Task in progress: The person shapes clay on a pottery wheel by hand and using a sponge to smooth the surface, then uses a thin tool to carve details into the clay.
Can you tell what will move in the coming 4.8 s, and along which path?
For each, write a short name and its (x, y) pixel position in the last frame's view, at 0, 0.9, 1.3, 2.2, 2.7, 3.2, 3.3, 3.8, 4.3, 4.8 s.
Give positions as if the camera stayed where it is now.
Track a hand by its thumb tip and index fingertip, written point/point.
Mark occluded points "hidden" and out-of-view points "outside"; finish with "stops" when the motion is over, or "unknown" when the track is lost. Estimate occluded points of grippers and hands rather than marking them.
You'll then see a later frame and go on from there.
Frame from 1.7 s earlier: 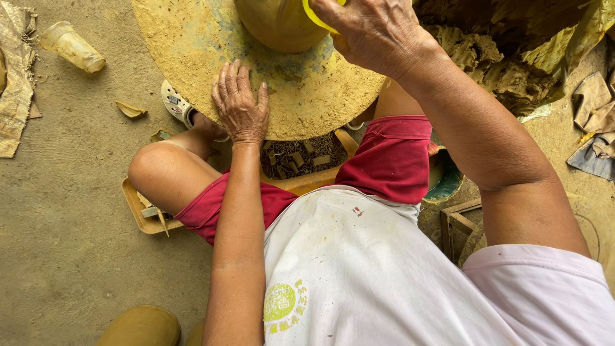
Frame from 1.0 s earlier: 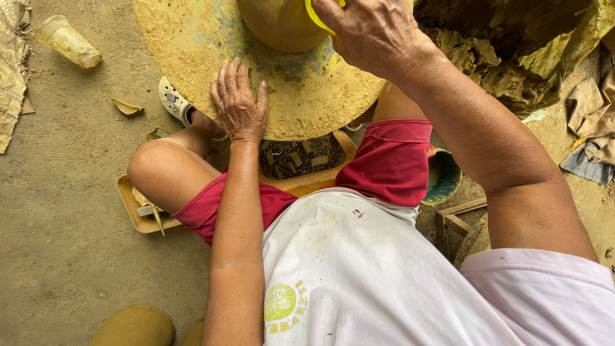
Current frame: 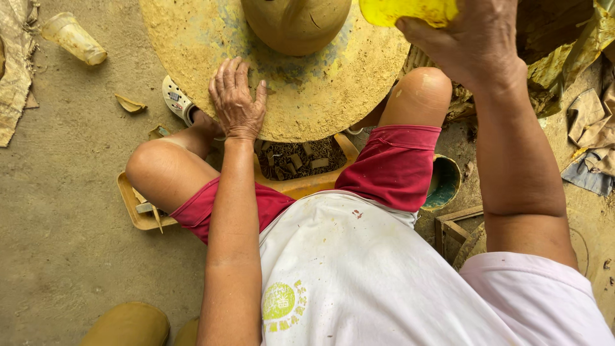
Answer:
yellow plastic cup: (407, 10) (370, 34) (339, 31) (330, 30) (326, 30) (324, 29) (325, 28) (329, 26) (329, 23) (328, 32)
round pottery wheel: (282, 24) (287, 34) (280, 38) stops
domed clay piece with handle: (296, 14) (299, 27) (292, 34) stops
left hand: (264, 82)/(245, 63) (197, 69)/(161, 69) (201, 70)/(166, 65) (203, 68)/(165, 63) (204, 67)/(166, 62) (207, 67)/(168, 64) (207, 67)/(168, 63) stops
right hand: (413, 33)/outside (355, 61)/(388, 14) (336, 57)/(350, 6) (342, 59)/(325, 37) (339, 52)/(321, 38) (334, 52)/(317, 39) (336, 54)/(319, 39) (341, 49)/(324, 34) (339, 46)/(324, 33) (338, 57)/(320, 37)

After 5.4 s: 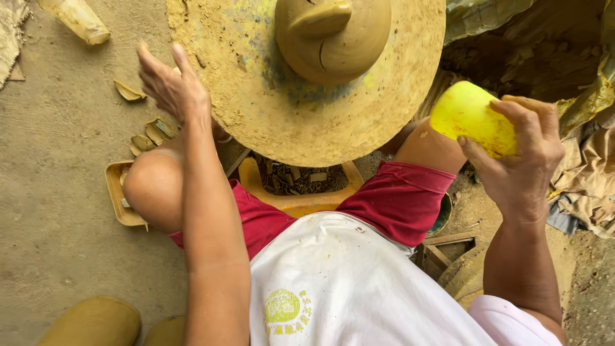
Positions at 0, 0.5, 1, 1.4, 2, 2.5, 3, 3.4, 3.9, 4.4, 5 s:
yellow plastic cup: (475, 120) (463, 82) (459, 74) (438, 63) (386, 82) (392, 64) (367, 60) (361, 56) (360, 47) stops
round pottery wheel: (307, 37) (308, 24) (315, 17) (312, 16) (315, 15) (296, 31) (284, 45) (277, 43) stops
domed clay piece with handle: (332, 29) (330, 20) (335, 14) (334, 14) (345, 9) (324, 24) (305, 44) stops
left hand: (179, 48)/(144, 46) (180, 19)/(153, 22) outside/(177, 1) outside/(163, 10) (221, 73)/(178, 69) (216, 92)/(188, 94) (220, 94)/(191, 98) stops
right hand: (464, 134)/(492, 106) (456, 100)/(487, 70) (442, 91)/(490, 55) (420, 93)/(471, 42) (377, 117)/(381, 82) (380, 94)/(384, 78) (369, 94)/(363, 72) (364, 84)/(354, 64) (364, 78)/(348, 64) (369, 73)/(351, 60) (371, 80)/(352, 63)

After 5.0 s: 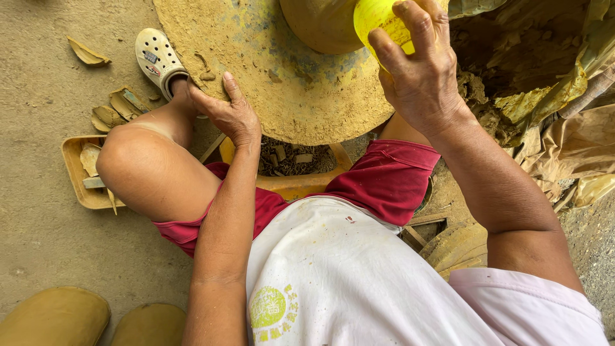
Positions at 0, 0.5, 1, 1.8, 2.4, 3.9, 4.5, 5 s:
yellow plastic cup: (389, 23) (464, 27) (401, 103) (430, 47) (421, 31) (448, 19) (459, 8) (441, 4)
round pottery wheel: (301, 16) (308, 14) (316, 4) outside outside outside outside outside
domed clay piece with handle: (327, 17) (337, 12) (338, 4) outside outside outside outside outside
left hand: (227, 72)/(190, 76) (239, 86)/(199, 89) (291, 120)/(268, 115) (273, 41)/(241, 13) (294, 66)/(262, 40) (287, 58)/(251, 30) (195, 20)/outside (201, 13)/outside
right hand: (395, 61)/(383, 42) (463, 48)/(491, 16) (394, 131)/(420, 89) (435, 78)/(464, 38) (423, 63)/(453, 21) (431, 44)/outside (471, 10)/outside (459, 6)/outside

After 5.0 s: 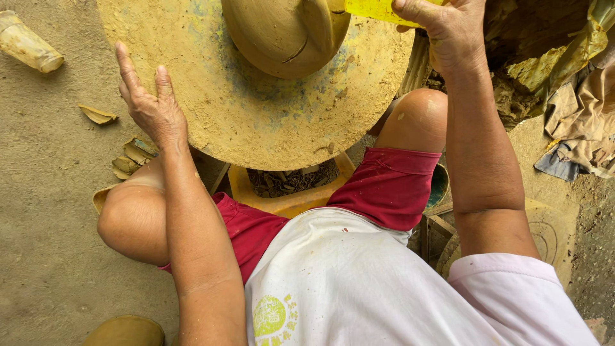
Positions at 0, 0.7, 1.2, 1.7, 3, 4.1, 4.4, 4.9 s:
yellow plastic cup: (382, 8) (368, 9) (354, 7) (493, 25) (461, 79) (250, 215) (46, 220) (120, 150)
round pottery wheel: (258, 31) (258, 31) (258, 31) (258, 25) (273, 16) (282, 17) stops
domed clay piece with handle: (285, 25) (287, 26) (287, 26) (280, 19) (286, 13) (303, 10) stops
left hand: (163, 68)/(117, 48) (166, 67)/(118, 47) (168, 67)/(121, 46) (164, 74)/(97, 72) (224, 140)/(194, 141) (254, 257)/(212, 200) (51, 230)/(72, 201) (127, 148)/(113, 139)
right hand: (400, 6)/outside (384, 7)/(391, 0) (388, 3)/(380, 2) (525, 49)/outside (460, 107)/(489, 63) (358, 145)/(352, 108) (402, 92)/(411, 63) (451, 54)/(466, 34)

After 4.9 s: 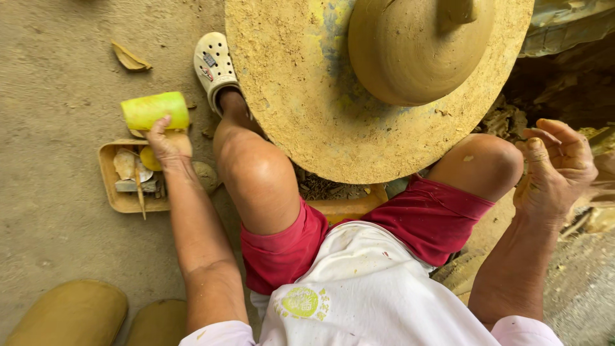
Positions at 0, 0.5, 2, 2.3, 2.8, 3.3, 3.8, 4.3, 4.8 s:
yellow plastic cup: (155, 112) (150, 67) hidden hidden (153, 81) stops
thin short carving stick: hidden hidden hidden hidden hidden hidden hidden (340, 267) (387, 298)
left hand: (164, 113)/(148, 99) (159, 76)/(104, 67) (140, 225)/(144, 230) (191, 211)/(185, 207) (183, 146)/(158, 137) (165, 126)/(167, 122) (103, 133)/(104, 124) (332, 269)/(327, 269) (383, 298)/(377, 296)
right hand: (526, 140)/(544, 129) (500, 119)/(520, 105) (383, 190)/(392, 153) (363, 202)/(369, 159) (367, 211)/(373, 165) (365, 215)/(377, 172) (361, 220)/(369, 179) (362, 259)/(359, 237) (391, 298)/(395, 293)

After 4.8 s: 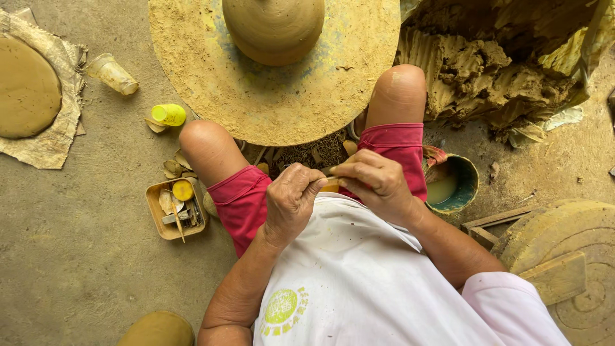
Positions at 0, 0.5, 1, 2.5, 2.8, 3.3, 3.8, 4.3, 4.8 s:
thin short carving stick: (332, 179) (348, 157) hidden (319, 29) (308, 21) (302, 23) (298, 21) stops
left hand: (326, 179)/(319, 178) (319, 168)/(316, 163) (236, 75)/(229, 86) (249, 40)/(211, 1) (256, 41)/(212, 0) (253, 34)/outside (245, 26)/outside (242, 28)/outside (233, 32)/outside
right hand: (340, 181)/(337, 171) (355, 157)/(357, 149) (383, 70)/(383, 75) (326, 27)/(323, 29) (315, 21)/(315, 16) (309, 27)/(311, 22) (305, 25)/(306, 18) stops

